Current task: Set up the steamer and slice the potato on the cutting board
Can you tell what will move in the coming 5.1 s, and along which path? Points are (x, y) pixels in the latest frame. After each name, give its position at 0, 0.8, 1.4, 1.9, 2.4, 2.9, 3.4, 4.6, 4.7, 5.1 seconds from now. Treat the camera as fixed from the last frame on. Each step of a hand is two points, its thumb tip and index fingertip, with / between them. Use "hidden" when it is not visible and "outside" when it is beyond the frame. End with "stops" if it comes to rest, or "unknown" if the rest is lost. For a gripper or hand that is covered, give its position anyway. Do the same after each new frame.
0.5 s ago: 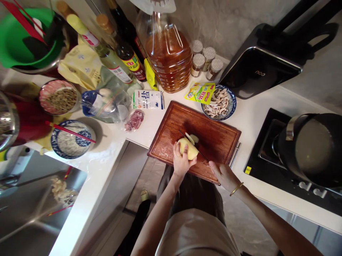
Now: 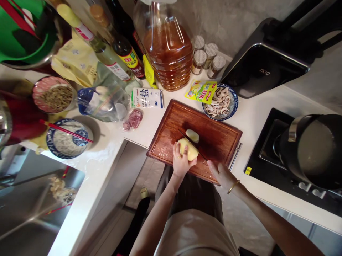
black kitchen knife: (197, 148) (192, 142) (199, 153) (192, 144) (194, 145) (198, 152) (195, 148) (199, 152) (198, 152) (194, 148)
right hand: (208, 160)/(212, 174) (202, 151)/(204, 164) (212, 166)/(216, 180) (202, 156)/(204, 169) (206, 158)/(210, 171) (211, 166)/(216, 181) (205, 158)/(209, 172) (212, 166)/(216, 183) (210, 166)/(215, 182) (203, 161)/(204, 173)

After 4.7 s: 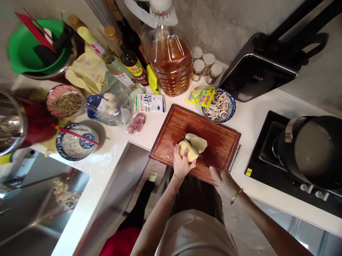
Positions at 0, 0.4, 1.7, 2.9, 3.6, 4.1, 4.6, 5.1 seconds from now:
black kitchen knife: (199, 153) (194, 149) (196, 149) (190, 145) (194, 150) (196, 151) stops
right hand: (210, 166)/(215, 182) (204, 161)/(205, 173) (208, 163)/(212, 178) (198, 156)/(198, 166) (208, 163)/(213, 180) (210, 165)/(216, 181) (207, 163)/(212, 178) (206, 163)/(212, 177)

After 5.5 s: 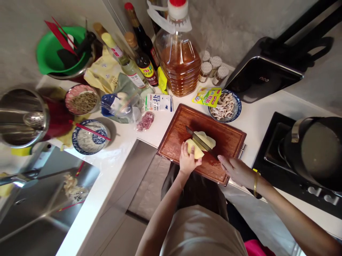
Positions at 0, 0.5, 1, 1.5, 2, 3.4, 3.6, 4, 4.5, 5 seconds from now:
black kitchen knife: (204, 144) (203, 150) (203, 152) (198, 147) (202, 150) (199, 145) (200, 146) (202, 151) (196, 148) (201, 145)
right hand: (218, 155)/(225, 172) (216, 164)/(220, 180) (215, 163)/(222, 178) (208, 156)/(212, 168) (215, 163)/(219, 177) (210, 156)/(214, 172) (212, 160)/(217, 176) (213, 163)/(219, 178) (207, 158)/(210, 172) (213, 158)/(215, 172)

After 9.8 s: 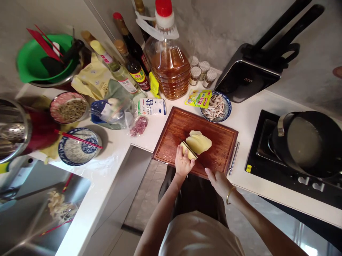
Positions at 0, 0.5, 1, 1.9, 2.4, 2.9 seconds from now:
black kitchen knife: (195, 155) (191, 147) (197, 156) (193, 154) (188, 148) (190, 148)
right hand: (206, 168)/(208, 182) (200, 158)/(203, 171) (207, 167)/(211, 182) (204, 167)/(203, 179) (197, 159)/(198, 170) (197, 156)/(198, 168)

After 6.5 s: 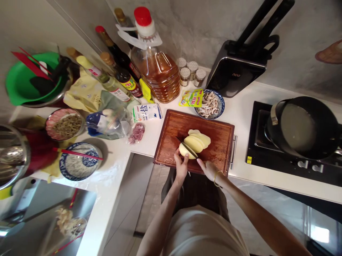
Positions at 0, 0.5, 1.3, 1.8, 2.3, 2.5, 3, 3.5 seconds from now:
black kitchen knife: (189, 149) (192, 152) (193, 157) (189, 149) (187, 146) (186, 146) (191, 150) (190, 153)
right hand: (199, 160)/(201, 172) (203, 162)/(204, 175) (203, 166)/(204, 181) (195, 157)/(198, 168) (195, 156)/(198, 169) (196, 156)/(201, 171) (205, 164)/(210, 180) (203, 166)/(209, 181)

